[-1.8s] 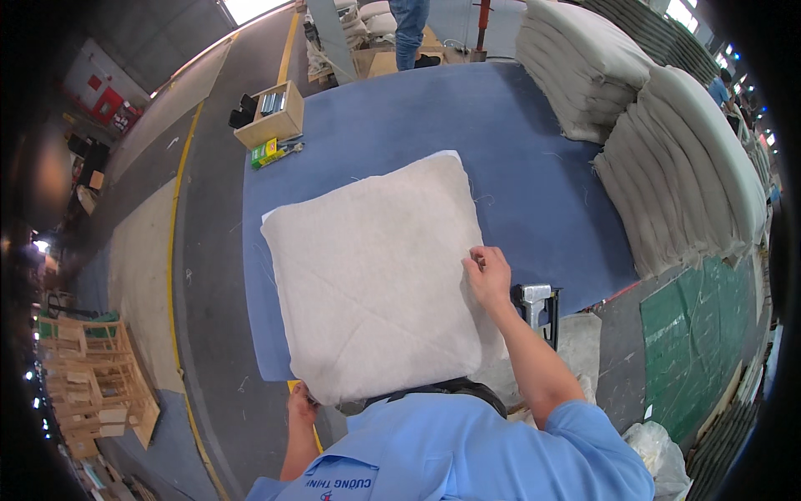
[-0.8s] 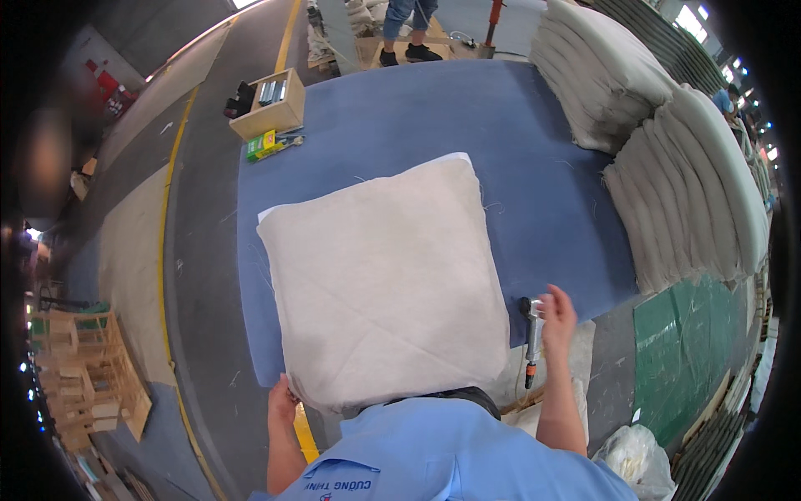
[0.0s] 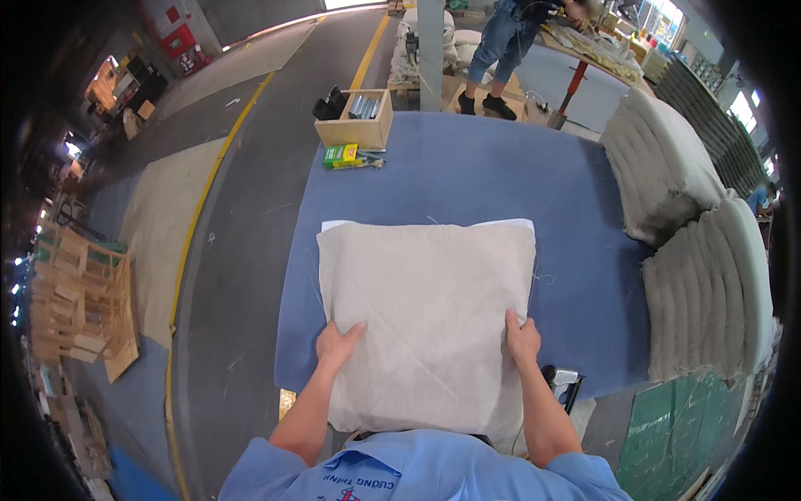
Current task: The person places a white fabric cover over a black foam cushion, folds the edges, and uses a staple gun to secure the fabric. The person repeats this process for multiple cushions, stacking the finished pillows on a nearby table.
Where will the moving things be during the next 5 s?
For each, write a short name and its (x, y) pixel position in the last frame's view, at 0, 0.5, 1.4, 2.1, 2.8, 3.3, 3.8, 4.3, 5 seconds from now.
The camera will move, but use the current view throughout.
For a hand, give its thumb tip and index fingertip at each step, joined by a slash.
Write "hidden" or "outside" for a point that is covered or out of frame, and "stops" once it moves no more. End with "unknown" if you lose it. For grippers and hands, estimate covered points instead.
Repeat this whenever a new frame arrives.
black seat cushion with white fabric cover: (427, 323) (454, 211) (441, 322) (438, 327) (450, 321) (452, 316) (457, 330) (448, 325) (440, 321)
silver pneumatic staple gun: (563, 385) (563, 385) (563, 385) (563, 385) (563, 385) (563, 385) (563, 385) (560, 384) (553, 272)
left hand: (361, 326)/(341, 327) (327, 217)/(319, 208) (355, 350)/(357, 330) (325, 301)/(331, 290) (521, 248)/(520, 243) (524, 244)/(524, 241) (516, 267)/(526, 258) (521, 277)/(528, 261) (517, 279)/(526, 267)
right hand: (508, 312)/(521, 324) (594, 229)/(575, 228) (523, 364)/(533, 344) (545, 350)/(552, 340) (524, 270)/(542, 258) (532, 267)/(533, 257) (519, 314)/(523, 306) (549, 393)/(565, 388) (538, 270)/(543, 272)

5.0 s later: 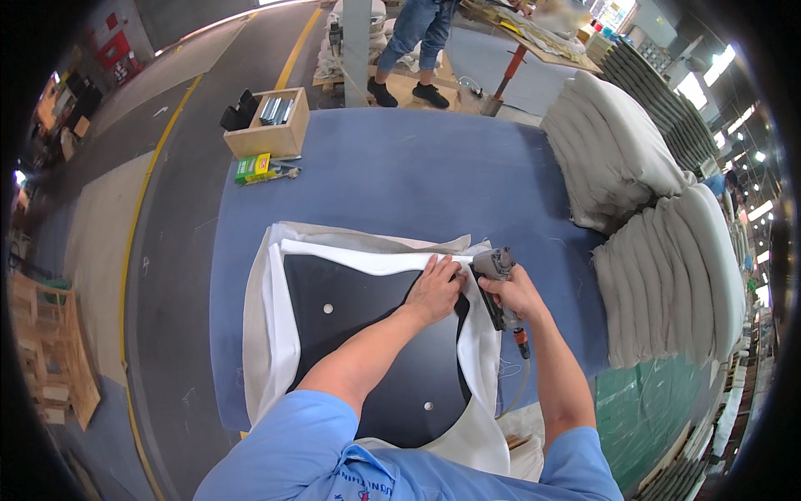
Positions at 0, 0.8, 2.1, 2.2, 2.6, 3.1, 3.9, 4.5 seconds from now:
black seat cushion with white fabric cover: (378, 344) (353, 347) (344, 335) (345, 337) (360, 330) (358, 339) (385, 348) (395, 351)
silver pneumatic staple gun: (498, 283) (418, 337) (395, 361) (395, 361) (384, 353) (387, 321) (323, 261) (541, 346)
left hand: (457, 291)/(466, 276) (320, 266)/(302, 259) (289, 257)/(286, 247) (293, 258)/(291, 246) (316, 278)/(304, 257) (314, 280)/(306, 262) (315, 288)/(313, 278) (359, 279)/(355, 259)
right hand: (480, 283)/(487, 284) (424, 357)/(390, 318) (314, 268)/(301, 262) (316, 273)/(303, 266) (387, 355)/(390, 343) (380, 338)/(387, 315) (305, 280)/(311, 246) (528, 347)/(549, 320)

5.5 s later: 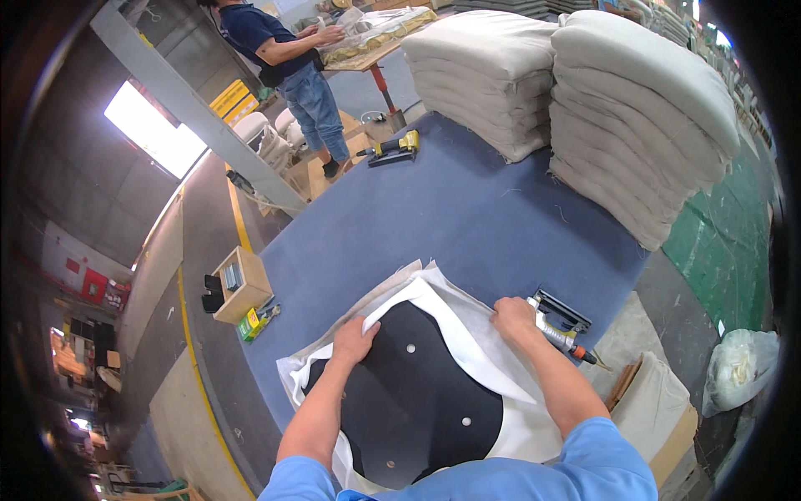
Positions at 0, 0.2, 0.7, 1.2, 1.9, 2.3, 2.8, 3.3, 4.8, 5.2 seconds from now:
black seat cushion with white fabric cover: (416, 391) (417, 391) (415, 393) (412, 383) (411, 374) stops
left hand: (379, 324)/(366, 322) (375, 323)/(365, 315) (407, 273)/(404, 272) (411, 270)/(406, 274) (426, 290)/(420, 283) (425, 291)/(419, 283) (414, 272)/(417, 278) (415, 271)/(421, 277) (423, 277)/(421, 279) (417, 283)/(415, 282)
right hand: (493, 318)/(497, 315) (487, 316)/(492, 311) (425, 273)/(431, 279) (433, 268)/(436, 274) (429, 265)/(432, 265) (429, 270)/(428, 273) (434, 275)/(425, 268) (433, 277)/(424, 273) (425, 279)/(428, 272) (425, 283)/(424, 280)

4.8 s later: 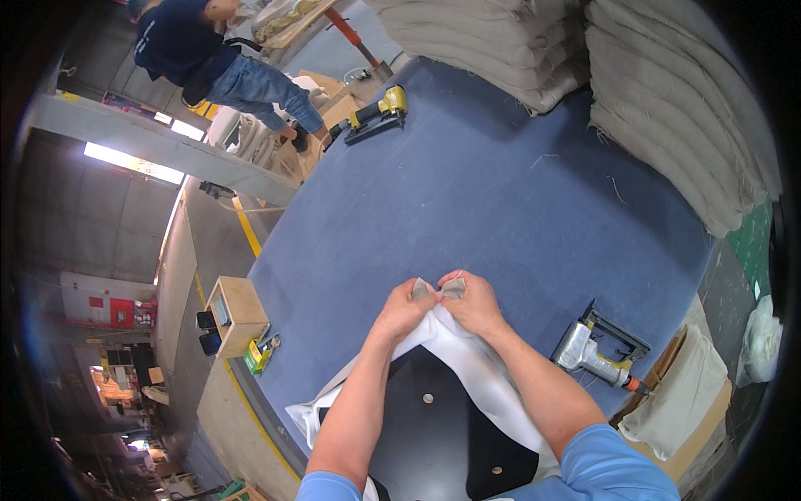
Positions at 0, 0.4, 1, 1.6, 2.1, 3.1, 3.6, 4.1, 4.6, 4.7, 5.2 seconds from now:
left hand: (438, 293)/(436, 293) (430, 304)/(428, 300) (414, 318)/(425, 310) (417, 321)/(426, 314) (418, 323)/(427, 315) (417, 329)/(430, 316) (421, 325)/(430, 316) (415, 330)/(428, 321) (415, 308)/(421, 314) (420, 304)/(425, 312) (435, 310)/(444, 307)
right hand: (440, 297)/(444, 283) (441, 304)/(440, 298) (436, 314)/(437, 309) (443, 322)/(433, 313) (450, 329)/(434, 317) (452, 329)/(440, 321) (449, 330)/(442, 322) (453, 335)/(439, 327) (454, 346)/(436, 333) (453, 346)/(436, 334) (443, 346)/(434, 337)

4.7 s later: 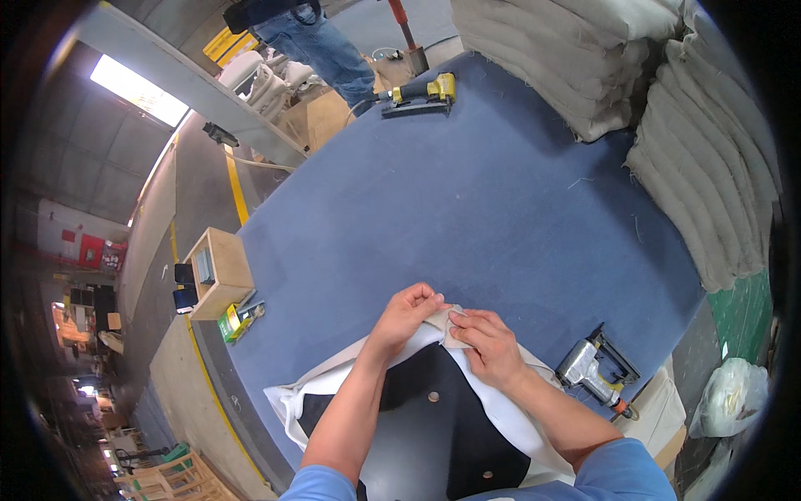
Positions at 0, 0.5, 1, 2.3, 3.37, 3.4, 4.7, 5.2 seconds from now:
black seat cushion with white fabric cover: (423, 422) (419, 427) (421, 430) (411, 432) (387, 442) (387, 442) outside outside
silver pneumatic staple gun: (596, 369) (596, 369) (597, 363) (481, 279) (598, 312) (598, 324) hidden hidden
left hand: (439, 297)/(443, 306) (454, 306)/(462, 305) (460, 311)/(464, 304) (471, 318)/(473, 295) (387, 381)/(381, 369) (357, 394)/(351, 384) outside/(248, 495) outside
right hand: (466, 346)/(454, 332) (457, 344)/(451, 334) (595, 390)/(601, 380) (502, 287)/(448, 297) (599, 325)/(578, 287) (602, 331)/(582, 294) (480, 318)/(469, 254) outside

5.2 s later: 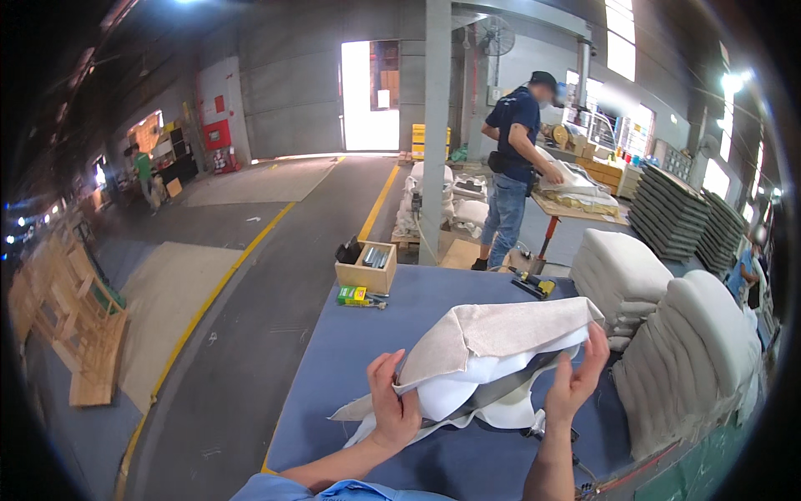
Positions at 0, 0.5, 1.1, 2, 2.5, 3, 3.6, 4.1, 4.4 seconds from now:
black seat cushion with white fabric cover: (482, 366) (496, 361) (461, 362) (459, 367) (471, 361) (473, 357) (464, 361) stops
left hand: (410, 382)/(399, 353) (458, 350)/(470, 309) (405, 353)/(427, 314) (415, 331)/(420, 310) (415, 329)/(415, 321) (433, 307)/(440, 304) (429, 305)/(437, 299) (435, 301)/(443, 297) (439, 297)/(448, 294)
right hand: (562, 359)/(586, 329) (537, 325)/(532, 289) (485, 343)/(477, 302) (465, 328)/(451, 308) (453, 298)/(450, 299) (452, 272)/(458, 279) (438, 275)/(439, 278) (449, 280)/(440, 276) (457, 299)/(441, 294)

